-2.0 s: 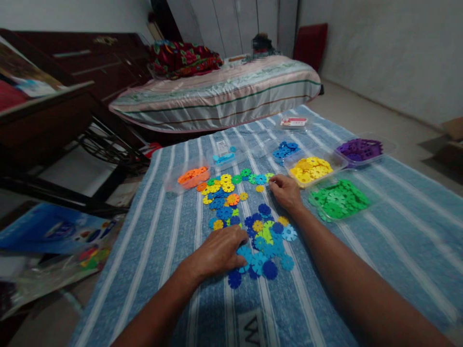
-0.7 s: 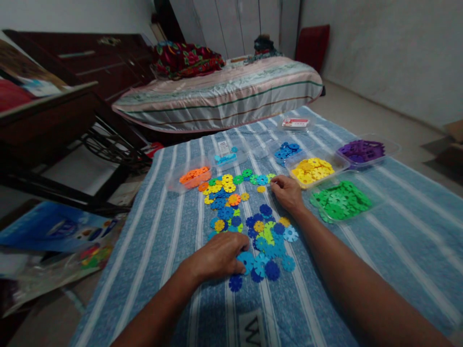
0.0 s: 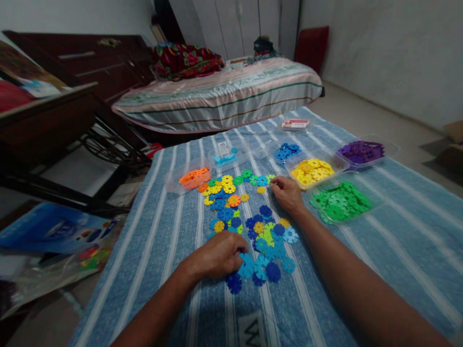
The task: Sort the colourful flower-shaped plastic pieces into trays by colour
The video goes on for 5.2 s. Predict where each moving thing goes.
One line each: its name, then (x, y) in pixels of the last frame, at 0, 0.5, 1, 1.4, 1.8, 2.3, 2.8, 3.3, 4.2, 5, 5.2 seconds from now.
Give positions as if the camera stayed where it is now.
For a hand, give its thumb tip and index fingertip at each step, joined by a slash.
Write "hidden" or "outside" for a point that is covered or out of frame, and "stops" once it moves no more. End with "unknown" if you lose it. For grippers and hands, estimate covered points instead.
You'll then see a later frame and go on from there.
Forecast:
light blue flower piece: (246, 261) (244, 231) hidden hidden hidden hidden hidden hidden hidden hidden hidden
light blue flower piece: (246, 271) (246, 271) (246, 271) (246, 271) (249, 263) (244, 242) hidden hidden hidden hidden hidden
light blue flower piece: hidden (261, 267) (261, 267) (261, 267) (261, 267) (261, 267) (261, 267) (261, 267) (264, 264) (256, 248) (247, 235)
left hand: (235, 264)/(237, 266) (242, 230)/(236, 228) (240, 196)/(237, 197) (246, 264)/(243, 258) (246, 272)/(250, 261) (250, 235)/(240, 236) (245, 200)/(242, 202) (257, 250)/(253, 254) (266, 270)/(257, 267) (259, 250)/(249, 261) (252, 235)/(239, 243)

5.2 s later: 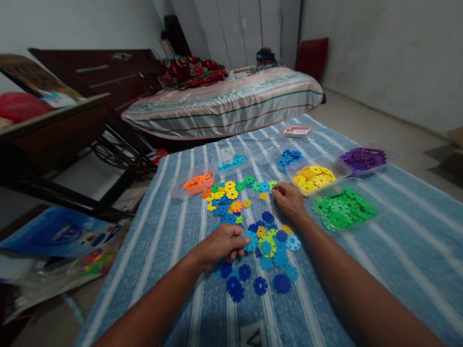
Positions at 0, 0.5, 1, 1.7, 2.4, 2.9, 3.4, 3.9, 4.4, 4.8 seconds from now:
light blue flower piece: (265, 248) (265, 248) (265, 248) (265, 248) (265, 248) (265, 248) (268, 247) (235, 200) hidden hidden
left hand: (254, 241)/(242, 249) (244, 201)/(241, 204) (265, 265)/(257, 265) (268, 274)/(260, 271) (248, 193)/(244, 193) (271, 253)/(267, 246) (271, 253)/(261, 249) (241, 192)/(234, 196) (252, 222)/(248, 225) (230, 224)/(231, 227)

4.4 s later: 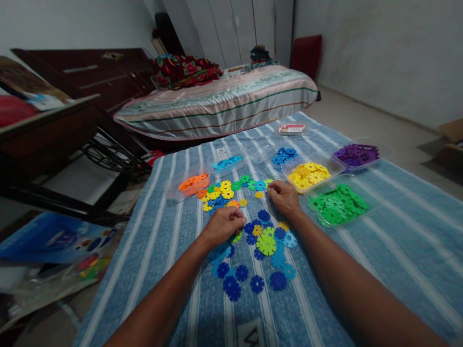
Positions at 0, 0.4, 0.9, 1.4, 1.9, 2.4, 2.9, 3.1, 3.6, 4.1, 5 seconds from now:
left hand: (247, 222)/(243, 224) (225, 225)/(226, 227) (213, 239)/(215, 240) (220, 244)/(217, 238) (221, 248)/(222, 242) (225, 251)/(228, 245) (230, 256)/(234, 250) (232, 259)/(236, 256) (231, 258)/(235, 260) (227, 257)/(232, 260) (223, 255)/(225, 250)
right hand: (270, 189)/(266, 190) (270, 190)/(267, 191) (271, 191)/(268, 192) (271, 193)/(271, 193) (271, 192)/(271, 192) (268, 197)/(267, 194) (262, 204)/(262, 201) (261, 207)/(260, 204) (257, 212)/(256, 209) (253, 216)/(252, 216) (242, 215)/(242, 215)

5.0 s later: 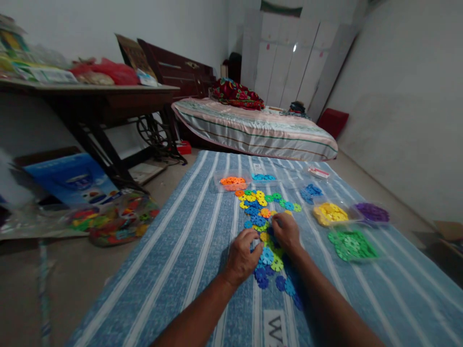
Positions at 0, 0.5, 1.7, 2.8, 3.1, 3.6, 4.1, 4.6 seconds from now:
left hand: (259, 242)/(261, 239) (250, 239)/(253, 237) (249, 236)/(253, 240) (250, 234)/(254, 240) stops
right hand: (274, 219)/(271, 220) (238, 198)/(245, 193) (232, 211)/(234, 209) (269, 205)/(270, 204) (274, 209)/(273, 212) (277, 265)/(280, 240) (274, 256)/(279, 231) (254, 285)/(256, 256)

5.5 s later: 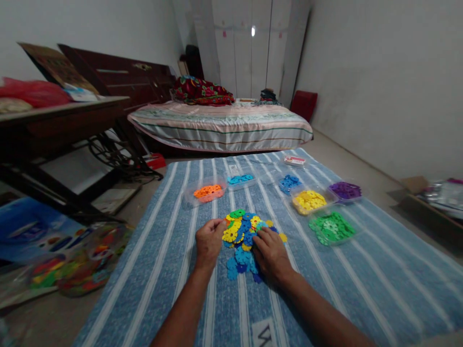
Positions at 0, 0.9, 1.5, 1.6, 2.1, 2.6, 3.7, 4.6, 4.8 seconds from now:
blue flower piece: (255, 237) (288, 183) hidden hidden hidden hidden hidden hidden hidden
blue flower piece: hidden hidden (245, 229) (245, 229) (245, 229) (245, 229) (243, 229) (280, 187) hidden
right hand: (256, 247)/(251, 239) (284, 185)/(284, 183) (245, 235)/(244, 224) (245, 235)/(244, 226) (244, 236)/(244, 224) (245, 238)/(245, 225) (244, 234)/(242, 231) (278, 186)/(277, 187) (251, 225)/(248, 228)

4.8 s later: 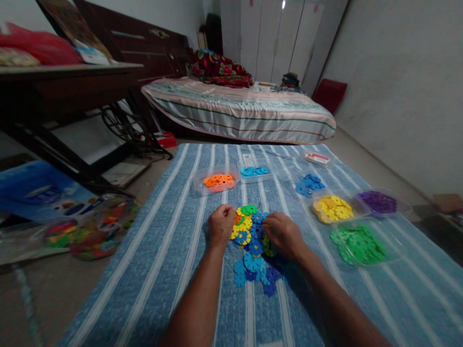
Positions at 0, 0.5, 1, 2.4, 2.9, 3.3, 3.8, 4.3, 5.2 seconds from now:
blue flower piece: (258, 220) (258, 220) (258, 225) (260, 222) (313, 178) hidden hidden hidden hidden
right hand: (265, 226)/(261, 228) (254, 236)/(254, 233) (257, 236)/(257, 226) (268, 222)/(264, 223) (308, 182)/(305, 181) (269, 219)/(266, 216) (265, 223)/(261, 216) (266, 222)/(262, 220) (271, 216)/(266, 216)

